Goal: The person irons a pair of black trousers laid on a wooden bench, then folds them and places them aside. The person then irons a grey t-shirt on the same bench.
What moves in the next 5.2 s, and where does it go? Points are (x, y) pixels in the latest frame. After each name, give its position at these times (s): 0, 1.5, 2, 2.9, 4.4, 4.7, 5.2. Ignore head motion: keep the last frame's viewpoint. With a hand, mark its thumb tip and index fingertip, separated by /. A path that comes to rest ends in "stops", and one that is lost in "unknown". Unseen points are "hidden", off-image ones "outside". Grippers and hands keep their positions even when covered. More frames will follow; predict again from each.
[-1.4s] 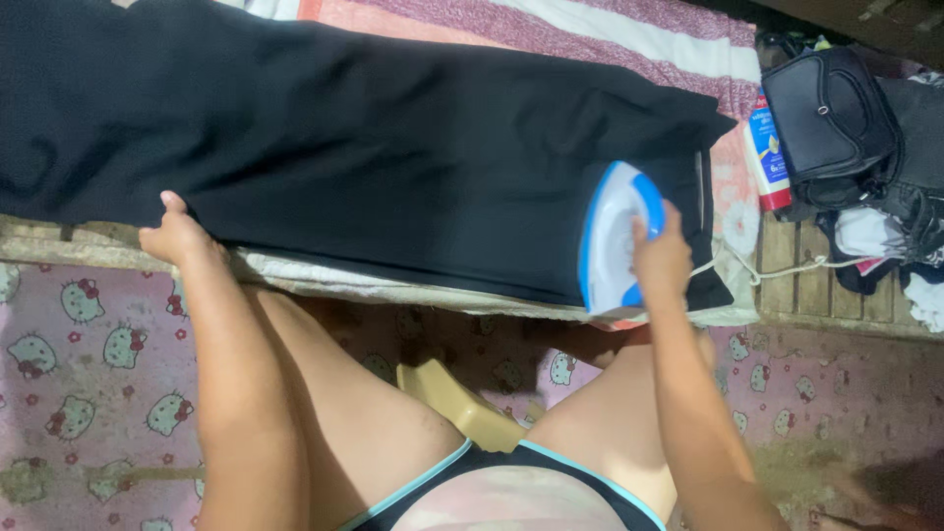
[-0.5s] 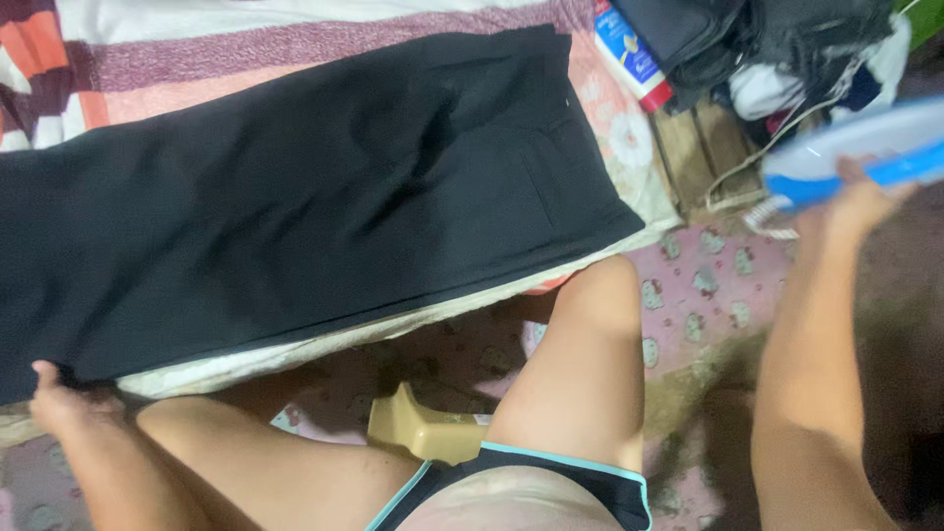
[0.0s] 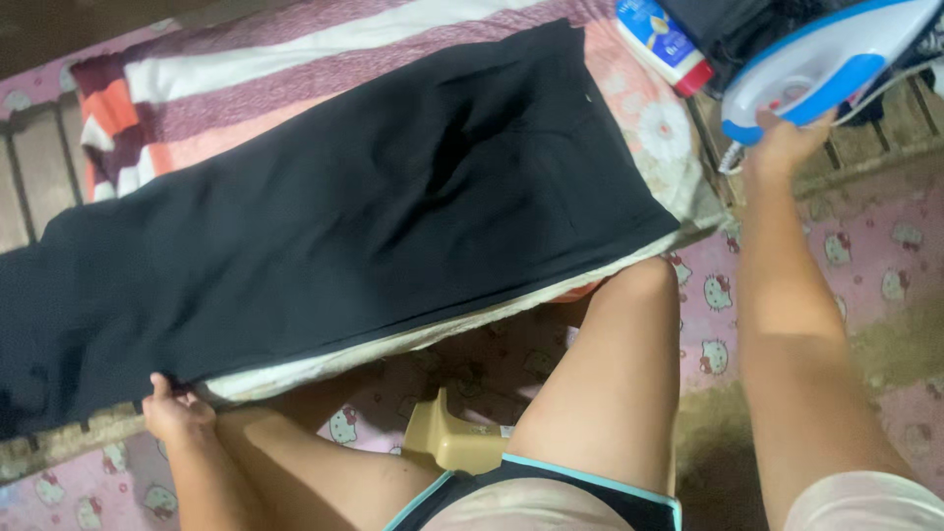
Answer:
blue and white iron: (819, 74) (714, 92) (714, 92) (714, 92) (714, 92) (714, 92) (790, 32)
black trousers: (325, 236) (295, 245) (301, 243) (344, 207) (371, 216) (369, 212) (402, 203)
left hand: (144, 365)/(152, 363) (151, 376)/(155, 371) (161, 375)/(165, 374) (153, 326)/(162, 321) (113, 374)/(112, 387) (108, 374)/(119, 377) (120, 357)/(141, 352)
right hand: (777, 95)/(820, 72) (597, 111)/(603, 98) (608, 102)/(622, 97) (679, 62)/(693, 17) (718, 155)/(749, 118) (753, 111)/(792, 95) (825, 40)/(854, 4)

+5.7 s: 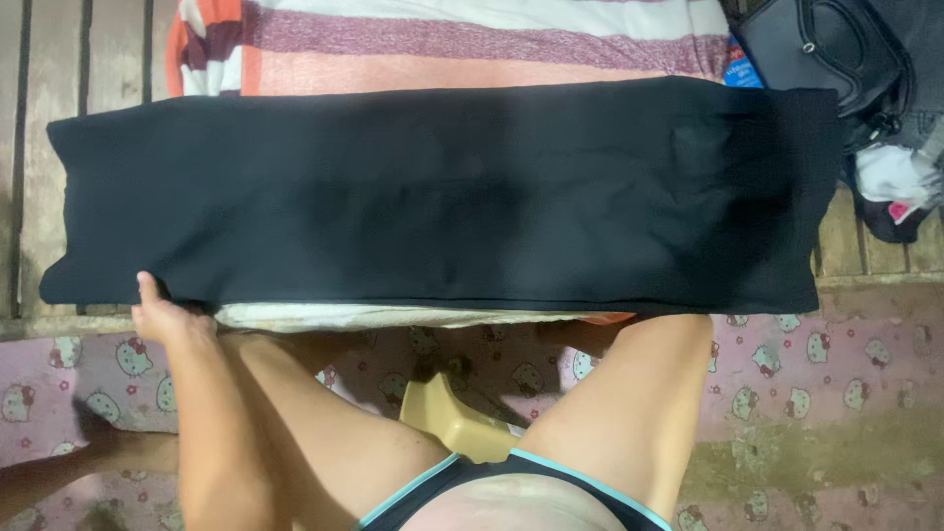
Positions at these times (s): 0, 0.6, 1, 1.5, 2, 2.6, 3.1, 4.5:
blue and white iron: (736, 155) (468, 124) (435, 127) (448, 93) (414, 158) (398, 129) (388, 285) (377, 329)
black trousers: (443, 199) (442, 202) (420, 199) (421, 191) (409, 192) (416, 188) (411, 181) (427, 179)
left hand: (141, 271)/(150, 278) (181, 259)/(172, 260) (173, 255)/(165, 260) (173, 256)/(170, 266) (168, 256)/(170, 266) (171, 253)/(173, 261) (164, 262)/(166, 271) (157, 254)/(172, 279)

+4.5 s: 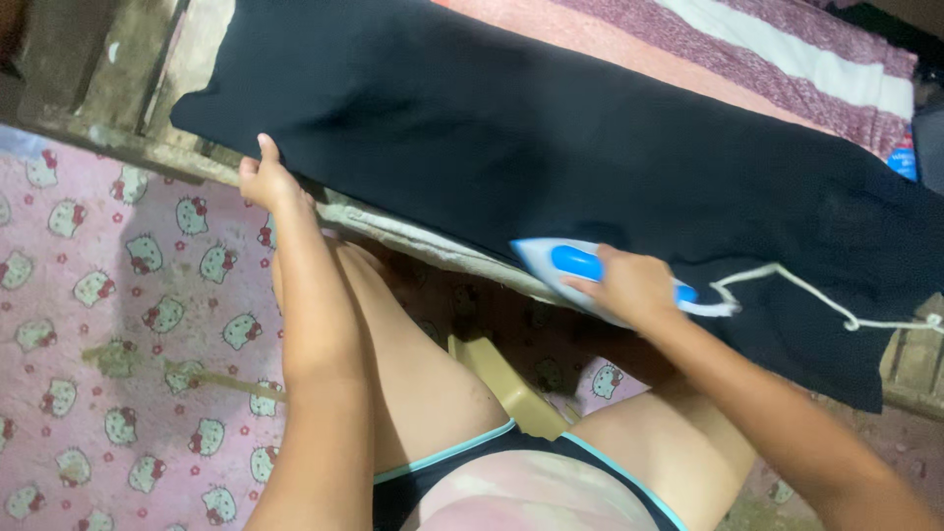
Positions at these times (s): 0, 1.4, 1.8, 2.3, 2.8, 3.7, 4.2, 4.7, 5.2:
blue and white iron: (593, 279) (474, 214) (619, 245) (469, 169) (636, 231) (458, 174) (703, 268) (590, 145) (761, 200)
black trousers: (538, 155) (531, 147) (525, 155) (545, 150) (530, 153) (536, 148) (533, 174) stops
left hand: (262, 134)/(268, 164) (245, 135)/(253, 152) (288, 137)/(274, 141) (330, 147)/(311, 161) (325, 150)/(304, 164) (309, 149)/(289, 159) (367, 145)/(300, 132) (502, 178)/(469, 129) (499, 180)/(466, 131)
right hand: (560, 281)/(590, 255) (445, 211)/(482, 195) (599, 220)/(626, 203) (439, 159)/(453, 133) (617, 213)/(631, 181) (428, 164)/(441, 128) (688, 241)/(707, 214) (578, 122)/(601, 92) (767, 152)/(801, 144)

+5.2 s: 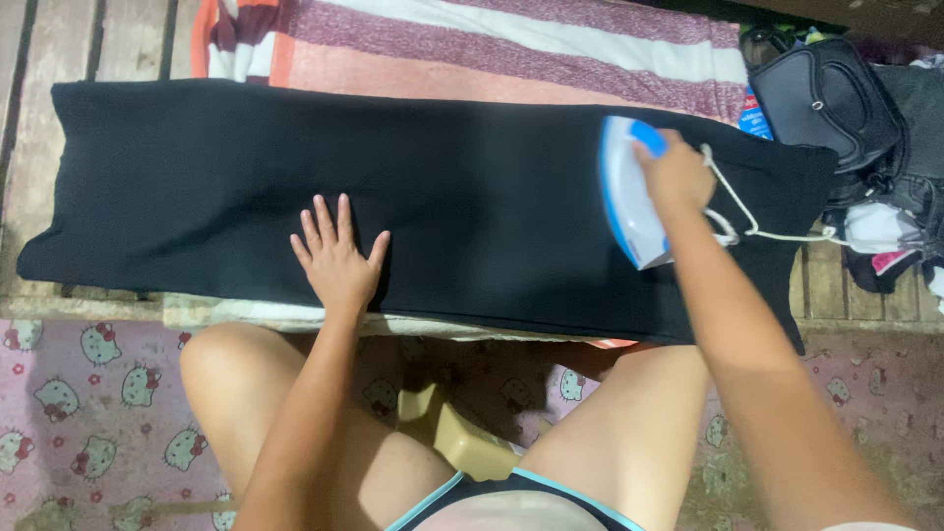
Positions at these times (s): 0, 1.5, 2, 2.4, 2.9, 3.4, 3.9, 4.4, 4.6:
blue and white iron: (637, 192) (671, 169) (532, 167) (667, 167) (449, 190) (357, 174) (332, 147) (337, 171) (334, 164)
left hand: (387, 234)/(341, 196) (380, 209)/(341, 161) (376, 208)/(338, 158) (376, 207)/(335, 159) (318, 206)/(269, 169) (313, 216)/(265, 174) (312, 217)/(265, 177) (303, 223)/(258, 183) (294, 227)/(248, 187)
right hand: (628, 149)/(656, 134) (674, 121)/(701, 98) (527, 134)/(543, 96) (673, 125)/(702, 101) (437, 171)/(434, 127) (325, 150)/(317, 109) (295, 121)/(292, 82) (303, 144)/(300, 104) (298, 144)/(293, 105)

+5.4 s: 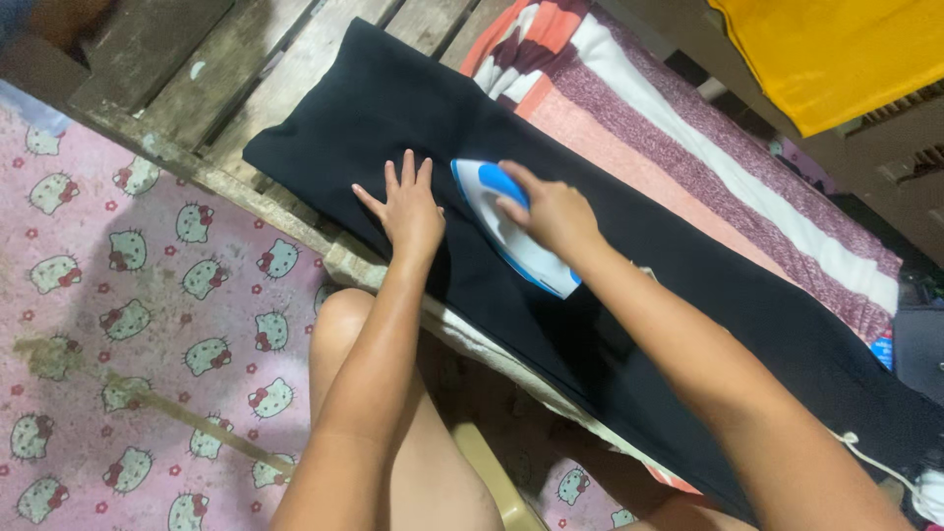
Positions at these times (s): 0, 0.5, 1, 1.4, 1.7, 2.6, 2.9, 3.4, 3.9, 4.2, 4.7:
blue and white iron: (513, 226) (507, 208) (459, 284) (645, 394) (767, 420) (628, 283) (621, 289) (628, 266) (599, 321) (531, 269) (544, 230)
black trousers: (553, 302) (553, 302) (572, 263) (595, 285) (601, 293) (583, 280) (572, 260) (570, 255) (553, 255) (592, 237) (600, 282)
left hand: (436, 214)/(425, 161) (385, 208)/(336, 152) (314, 180)/(259, 175) (434, 190)/(432, 171) (554, 320)/(570, 311) (483, 284)/(478, 238) (467, 243)/(440, 219) (455, 241)/(442, 237) (443, 260)/(428, 256) (441, 265)/(426, 259) (437, 267)/(422, 260)
right hand: (502, 199)/(507, 158) (493, 184)/(506, 143) (443, 277)/(436, 234) (661, 376)/(679, 341) (798, 412)/(827, 390) (637, 252)/(662, 226) (630, 254)/(659, 224) (639, 235)/(672, 207) (596, 294)/(616, 252) (527, 245)/(538, 200) (539, 195)/(557, 155)

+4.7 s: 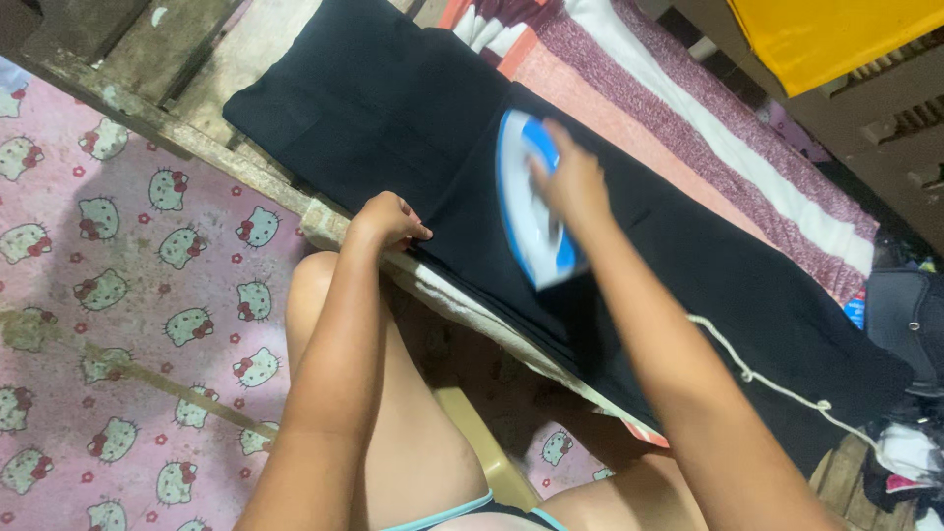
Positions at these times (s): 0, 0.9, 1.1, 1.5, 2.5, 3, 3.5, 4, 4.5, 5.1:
blue and white iron: (535, 199) (500, 231) (489, 257) (515, 301) (592, 313) (590, 226) (621, 293) (635, 254) (595, 344) (444, 198)
black trousers: (590, 251) (594, 250) (595, 241) (595, 241) (595, 241) (595, 241) (595, 241) (595, 241) (595, 241) (525, 216)
left hand: (427, 237)/(412, 230) (419, 245)/(410, 234) (396, 189)/(383, 196) (391, 166)/(380, 174) (481, 181)/(450, 179) (497, 206)/(488, 156) (504, 206)/(494, 154) (510, 216)/(499, 155) (471, 208)/(446, 149) (311, 170)/(252, 158)
right hand: (530, 162)/(549, 121) (488, 212)/(497, 165) (473, 238)/(472, 191) (502, 294)/(490, 248) (591, 295)/(606, 254) (600, 190)/(626, 161) (635, 260)/(663, 233) (658, 220)/(691, 196) (597, 311)/(621, 277) (419, 179)/(423, 134)

